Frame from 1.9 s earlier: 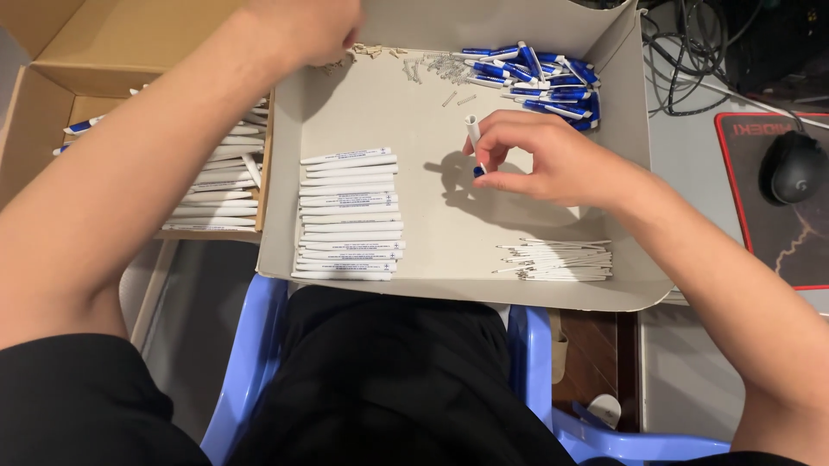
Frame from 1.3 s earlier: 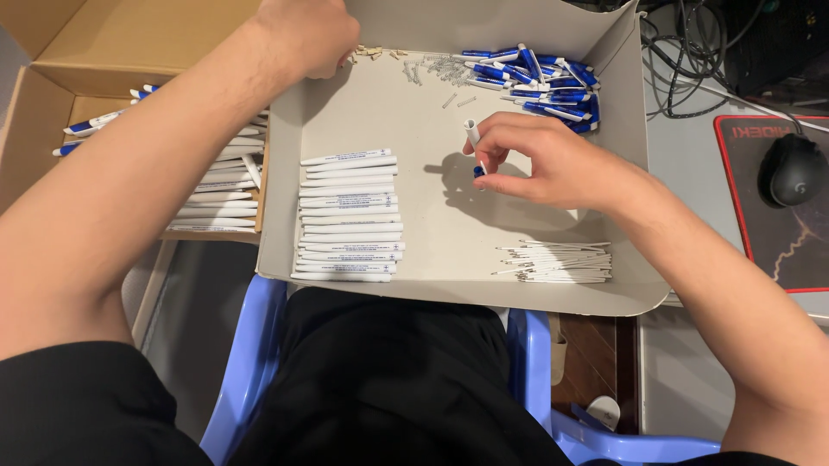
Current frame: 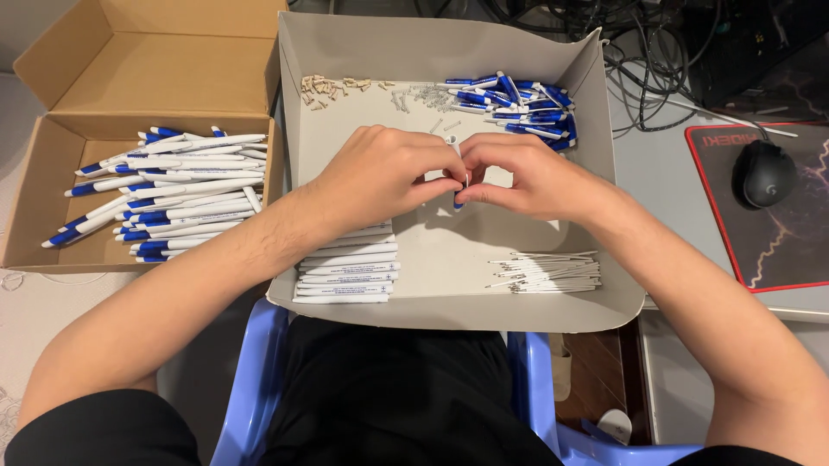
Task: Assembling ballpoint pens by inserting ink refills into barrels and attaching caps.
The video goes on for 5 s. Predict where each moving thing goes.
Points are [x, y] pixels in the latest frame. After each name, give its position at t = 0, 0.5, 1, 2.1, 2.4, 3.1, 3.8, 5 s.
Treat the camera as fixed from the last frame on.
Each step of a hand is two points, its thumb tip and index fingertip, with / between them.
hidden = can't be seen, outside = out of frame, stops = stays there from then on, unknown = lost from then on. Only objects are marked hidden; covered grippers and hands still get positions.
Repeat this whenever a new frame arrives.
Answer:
white pen barrel: [456, 149] [457, 148] [457, 140] [429, 143] [430, 154] [436, 166] [432, 167] [433, 179]
blue pen cap with white clip: [460, 198] [461, 196] [461, 193] [492, 144] [489, 152] [479, 166] [478, 167] [479, 178]
left hand: [452, 181]/[456, 184] [450, 181]/[457, 187] [455, 174]/[460, 172] [434, 149]/[450, 141] [438, 161]/[450, 155] [440, 172]/[447, 172] [437, 173]/[442, 170] [442, 187]/[444, 183]
right hand: [457, 195]/[464, 184] [458, 193]/[466, 184] [462, 187]/[466, 178] [483, 149]/[482, 138] [474, 158]/[470, 148] [467, 173]/[465, 151] [469, 180]/[471, 158] [462, 187]/[467, 170]

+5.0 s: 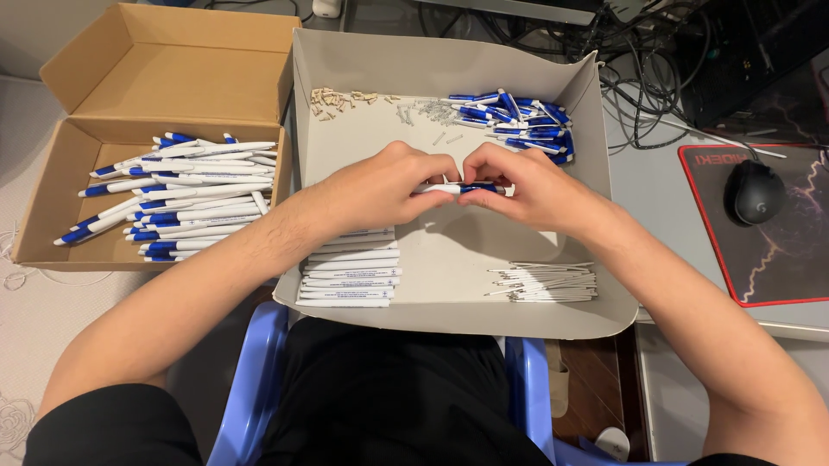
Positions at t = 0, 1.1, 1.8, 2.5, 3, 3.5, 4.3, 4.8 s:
white pen barrel: [437, 189] [436, 191] [437, 197] [440, 213] [437, 212] [433, 220] [433, 215] [434, 208]
blue pen cap with white clip: [481, 189] [466, 192] [466, 193] [461, 215] [463, 214] [458, 218] [458, 212] [464, 205]
left hand: [445, 196]/[447, 193] [445, 201]/[442, 197] [441, 203]/[437, 209] [438, 219]/[435, 231] [437, 219]/[434, 230] [445, 231]/[446, 220] [440, 226]/[447, 212] [436, 213]/[442, 214]
right hand: [464, 197]/[469, 182] [472, 190]/[462, 184] [481, 199]/[471, 186] [474, 209]/[482, 223] [474, 217]/[465, 206] [470, 212]/[482, 230] [474, 207]/[474, 214] [474, 217]/[464, 205]

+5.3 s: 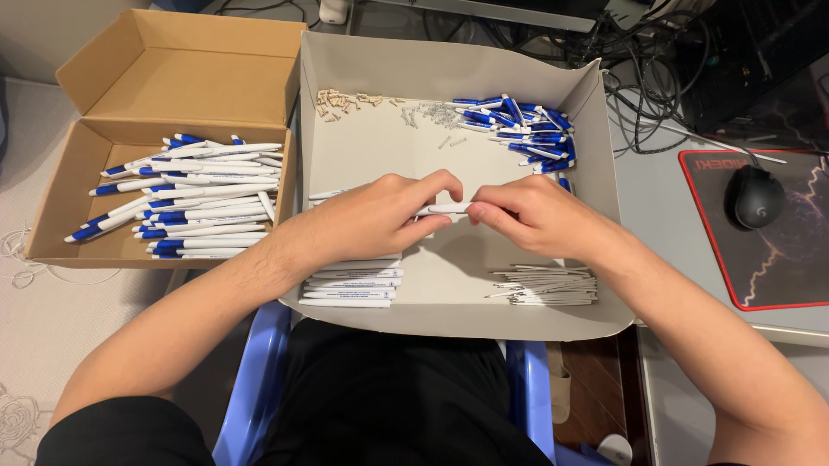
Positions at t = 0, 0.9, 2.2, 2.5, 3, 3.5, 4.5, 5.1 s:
left hand: [442, 216]/[450, 203] [443, 224]/[448, 210] [446, 220]/[452, 217] [445, 220]/[444, 226] [442, 222]/[450, 216] [443, 227]/[446, 221] [443, 223]/[440, 230] [443, 221]/[450, 216]
right hand: [475, 203]/[482, 225] [475, 206]/[481, 227] [474, 212]/[475, 221] [475, 212]/[471, 221] [474, 205]/[481, 225] [474, 207]/[482, 229] [470, 216]/[471, 223] [469, 218]/[467, 216]

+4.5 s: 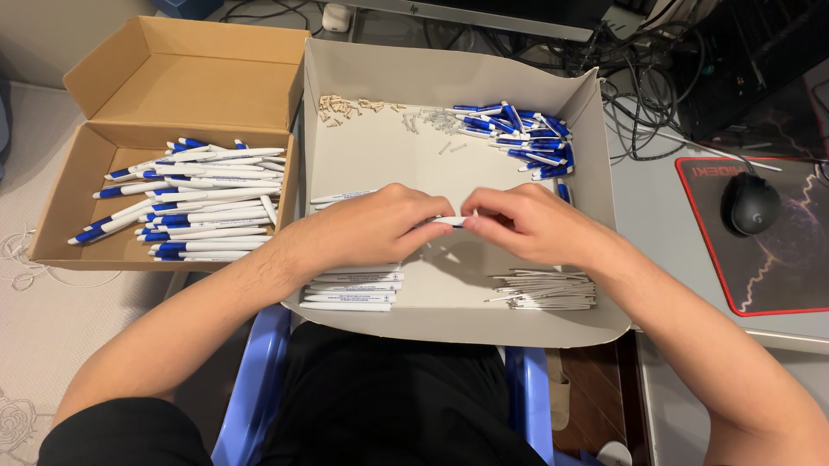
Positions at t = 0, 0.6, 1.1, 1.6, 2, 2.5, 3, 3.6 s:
white pen barrel: [442, 220] [436, 218] [440, 194] [238, 58] [146, 163] hidden hidden hidden
blue pen cap with white clip: [460, 221] [468, 218] [473, 193] [249, 28] hidden hidden hidden hidden
thin white ink refill: hidden hidden hidden hidden [545, 275] [541, 274] [545, 265] [533, 257]
left hand: [444, 226]/[441, 234] [443, 225]/[450, 220] [440, 206]/[454, 196] [249, 75]/[241, 47] [150, 106]/[162, 104] [166, 141]/[179, 162] [294, 106]/[300, 110] [423, 150]/[427, 151]
right hand: [470, 220]/[471, 227] [469, 222]/[467, 220] [492, 191]/[485, 203] [517, 187]/[526, 199] [517, 272]/[535, 267] [524, 272]/[533, 272] [522, 255]/[529, 254] [516, 249]/[517, 247]

